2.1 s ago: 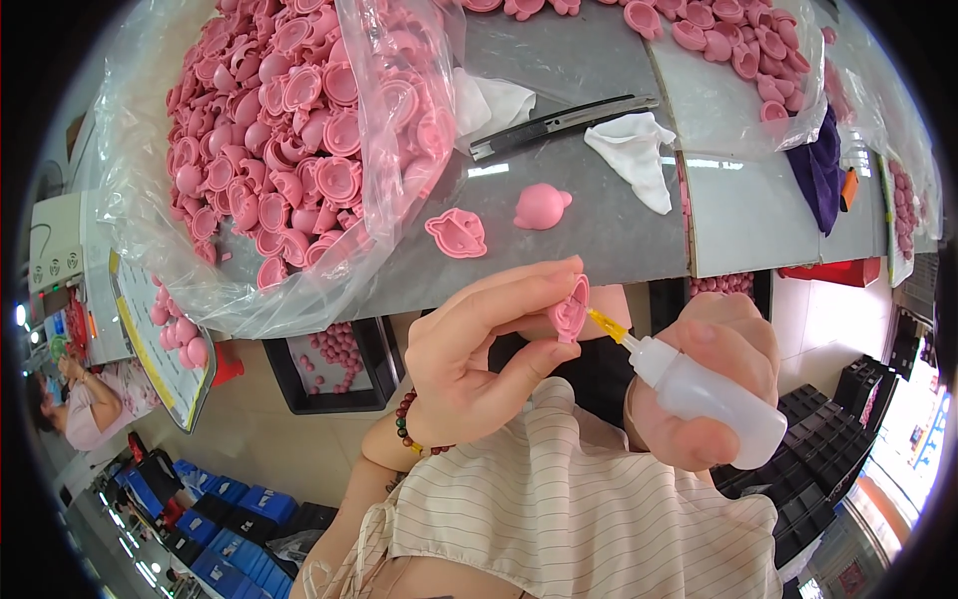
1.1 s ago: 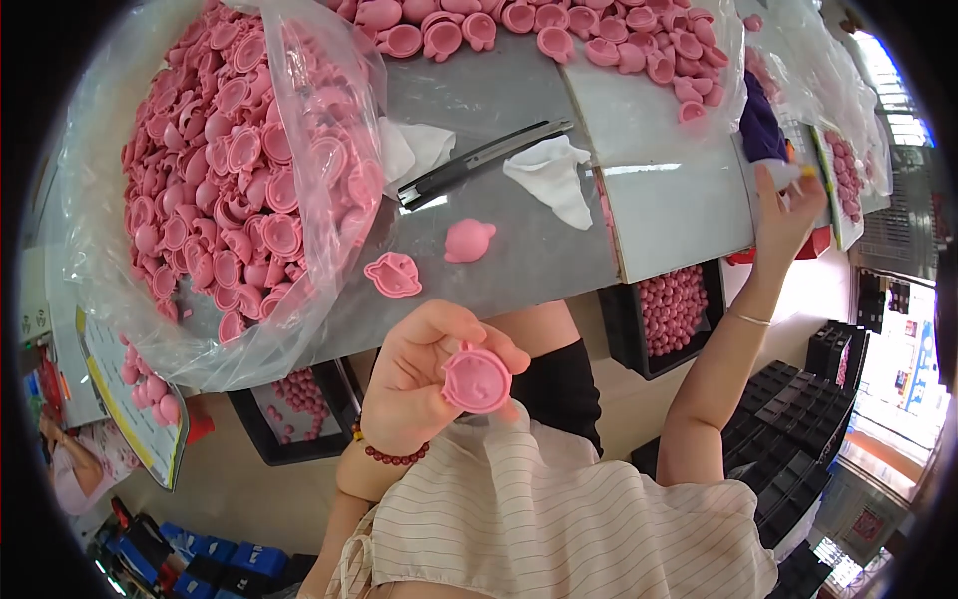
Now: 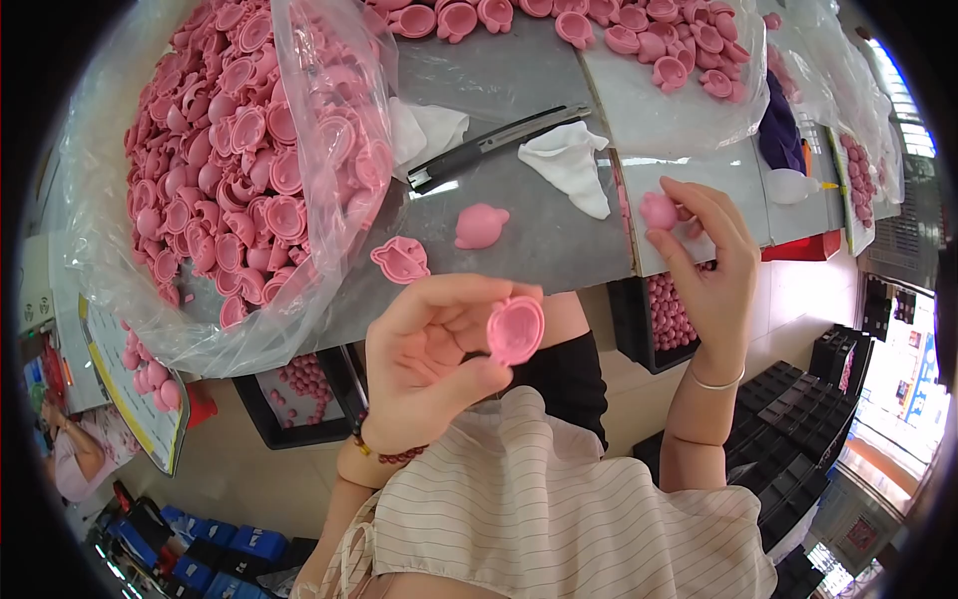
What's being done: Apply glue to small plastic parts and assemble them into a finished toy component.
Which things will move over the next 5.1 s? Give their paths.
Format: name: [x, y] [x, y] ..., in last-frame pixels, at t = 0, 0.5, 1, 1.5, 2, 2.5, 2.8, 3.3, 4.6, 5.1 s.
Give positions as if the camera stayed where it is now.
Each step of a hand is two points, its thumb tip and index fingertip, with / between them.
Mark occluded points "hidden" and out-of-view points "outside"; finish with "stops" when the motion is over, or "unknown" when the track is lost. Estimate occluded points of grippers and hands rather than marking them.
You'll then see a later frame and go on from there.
pink rimmed half shell: [515, 329] [555, 333] [551, 330] [529, 345] [509, 412] hidden hidden hidden hidden hidden
pink domed half shell: [659, 211] [571, 334] [561, 335] [537, 348] [516, 413] hidden hidden hidden hidden hidden
pile of pink domed shells: [614, 22] [614, 22] [614, 22] [614, 22] [614, 22] outside outside outside outside outside
left hand: [506, 379]/[498, 288] [549, 361]/[547, 301] [566, 388]/[557, 297] [556, 410]/[532, 315] [520, 463]/[518, 379] [125, 378]/[118, 380] [127, 371]/[120, 368] [141, 385]/[135, 370] [149, 384]/[137, 366] [149, 386]/[135, 369]
right hand: [662, 239]/[674, 203] [563, 352]/[578, 305] [553, 352]/[566, 344] [804, 232]/[820, 239] [733, 136]/[756, 101] outside outside outside outside outside

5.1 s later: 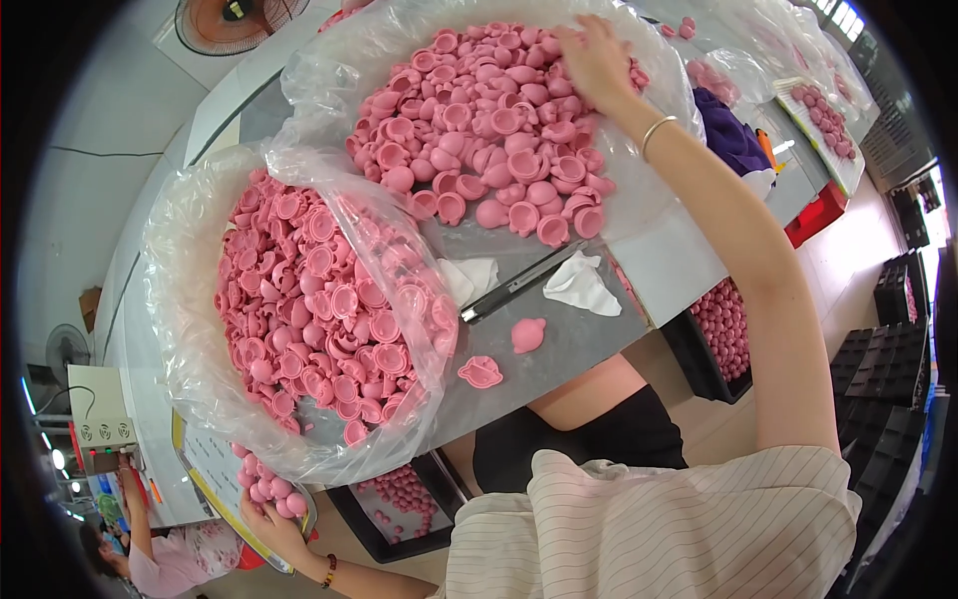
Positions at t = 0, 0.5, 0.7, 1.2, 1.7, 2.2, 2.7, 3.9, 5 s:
left hand: [263, 502]/[246, 489] [262, 502]/[247, 487] [261, 501]/[248, 486] [262, 500]/[248, 488] [263, 501]/[247, 486] [266, 501]/[250, 486] [264, 499]/[246, 487] [140, 296]/[125, 267] [347, 265]/[313, 225]
right hand: [561, 36]/[574, 19] [513, 82]/[510, 69] [487, 96]/[484, 64] [481, 176]/[461, 123] [556, 254]/[547, 238] [610, 168]/[603, 150] [683, 236]/[674, 231] [656, 259]/[653, 261] [654, 275]/[657, 276]

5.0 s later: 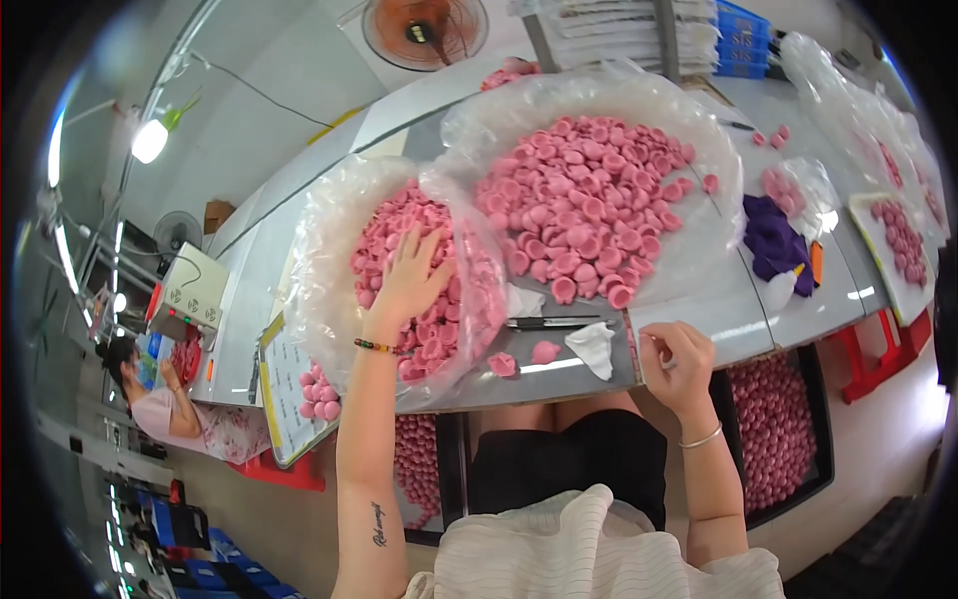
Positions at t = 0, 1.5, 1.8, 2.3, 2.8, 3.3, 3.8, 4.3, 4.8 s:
white glue bottle with yellow nozzle: [780, 289] [780, 289] [780, 289] [780, 289] [780, 289] [780, 289] [780, 289] [741, 314] [696, 322]
left hand: [450, 262]/[437, 229] [400, 250]/[405, 233] [402, 255]/[407, 235] [403, 256]/[407, 238] [399, 253]/[402, 235] [395, 254]/[396, 238] [411, 280]/[408, 265] [397, 278]/[396, 268] [414, 296]/[411, 276]
right hand: [652, 334]/[652, 335] [638, 319]/[649, 330] [636, 324]/[648, 334] [639, 327]/[653, 336] [634, 327]/[647, 336] [644, 329]/[653, 332] [791, 305]/[818, 298] [738, 302]/[737, 292] [685, 314]/[691, 296]

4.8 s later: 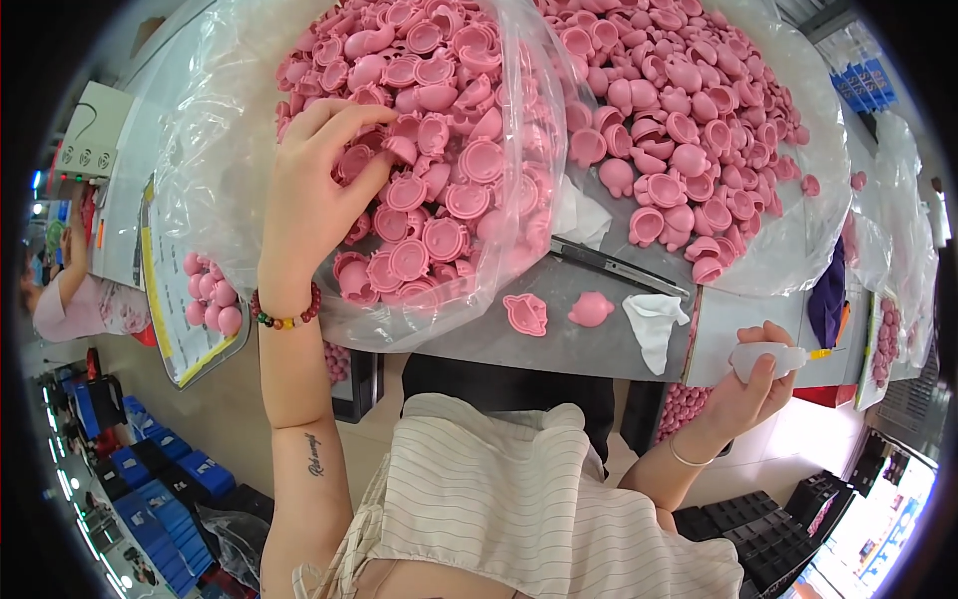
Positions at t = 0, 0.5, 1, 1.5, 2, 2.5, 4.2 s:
white glue bottle with yellow nozzle: [768, 361] [750, 345] [702, 357] [633, 281] [658, 337] [655, 336] [619, 353]
pink rimmed half shell: [355, 159] [316, 139] [502, 386] [567, 306] [569, 342] [572, 327] [584, 344]
pink hollow shell with tabs: [525, 313] [525, 313] [525, 313] [576, 248] stops
pink rounded shell with tabs: [590, 308] [590, 308] [590, 308] [603, 266] stops
left hand: [383, 155]/[385, 119] [311, 148]/[315, 131] [497, 382]/[525, 381] [551, 307]/[579, 288] [546, 338]/[584, 324] [557, 341]/[582, 313] [572, 367]/[587, 315]
right hand: [771, 356]/[774, 325] [748, 337]/[754, 302] [715, 369]/[727, 308] [628, 288]/[655, 242] [663, 346]/[677, 287] [661, 344]/[674, 286] [609, 361]/[627, 304]

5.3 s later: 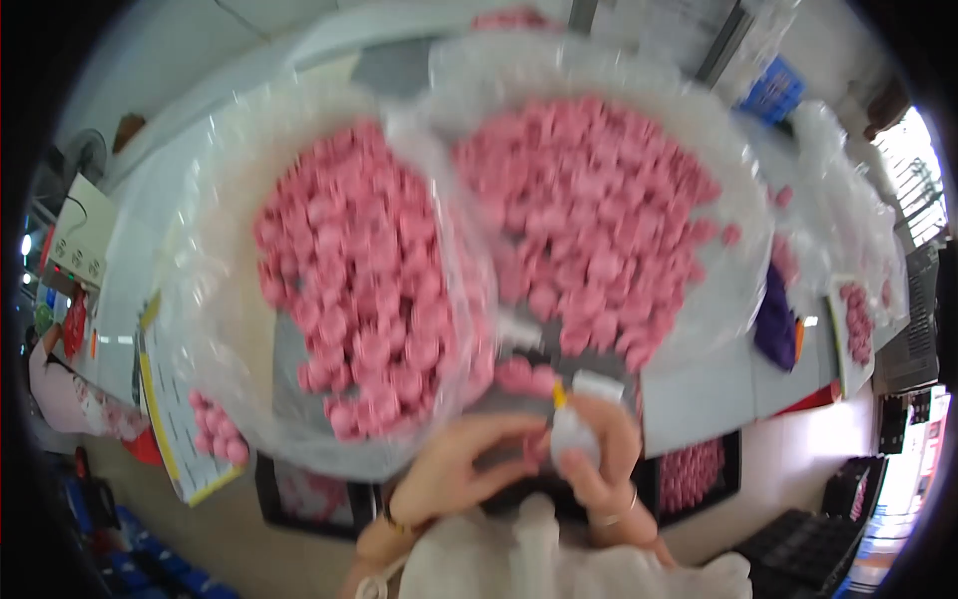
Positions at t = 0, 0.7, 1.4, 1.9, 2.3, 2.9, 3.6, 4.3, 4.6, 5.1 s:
white glue bottle with yellow nozzle: [573, 439] [635, 459] [597, 441] [604, 438] [600, 438] [751, 359] [730, 356] stops
pink rimmed half shell: [537, 448] [523, 419] [526, 414] [526, 416] [525, 417] [517, 417] [505, 419] [516, 424] stops
pink domed half shell: hidden [623, 355] [623, 355] [623, 355] [623, 355] [623, 355] [621, 354] [628, 373] [546, 431] [556, 421]
left hand: [531, 464]/[536, 425] [520, 447]/[512, 397] [524, 447]/[513, 396] [524, 449]/[514, 396] [521, 448]/[513, 399] [514, 442]/[508, 397] [504, 440]/[502, 387] [519, 451]/[511, 391] [519, 454]/[510, 391] [523, 461]/[520, 403]
right hand: [563, 454]/[575, 401] [651, 522]/[619, 421] [594, 475]/[579, 413] [604, 469]/[587, 409] [590, 461]/[582, 409] [750, 372]/[775, 351] [650, 354]/[669, 333] [651, 383]/[652, 370] [558, 447]/[557, 428] [571, 437]/[580, 400]

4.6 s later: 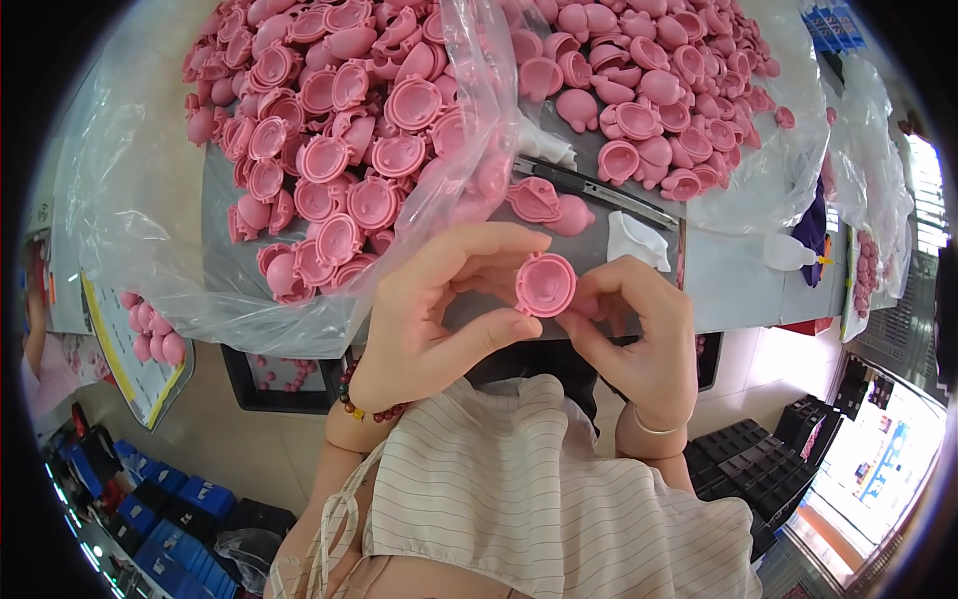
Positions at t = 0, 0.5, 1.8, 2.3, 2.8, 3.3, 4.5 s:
white glue bottle with yellow nozzle: [787, 253] [787, 253] [787, 253] [801, 284] [791, 313] [783, 329] [691, 316]
pink rimmed half shell: [545, 285] [547, 295] [518, 314] [118, 341] [131, 305] stops
pink domed half shell: [584, 301] [606, 288] [524, 317] [123, 338] [131, 305] stops
pink rimmed half shell: [284, 273] [284, 273] [284, 273] [284, 273] [294, 252] [252, 249] [550, 278]
left hand: [536, 331]/[528, 236] [541, 341]/[542, 254] [538, 352]/[524, 293] [132, 323]/[113, 321] [288, 289]/[263, 254] [281, 279]/[246, 232] [538, 315]/[545, 232]
right hand: [577, 321]/[581, 295] [599, 310]/[619, 261] [793, 283]/[820, 289] [805, 265]/[798, 255] [798, 300]/[795, 273] [797, 316]/[798, 285] [720, 400]/[641, 284]

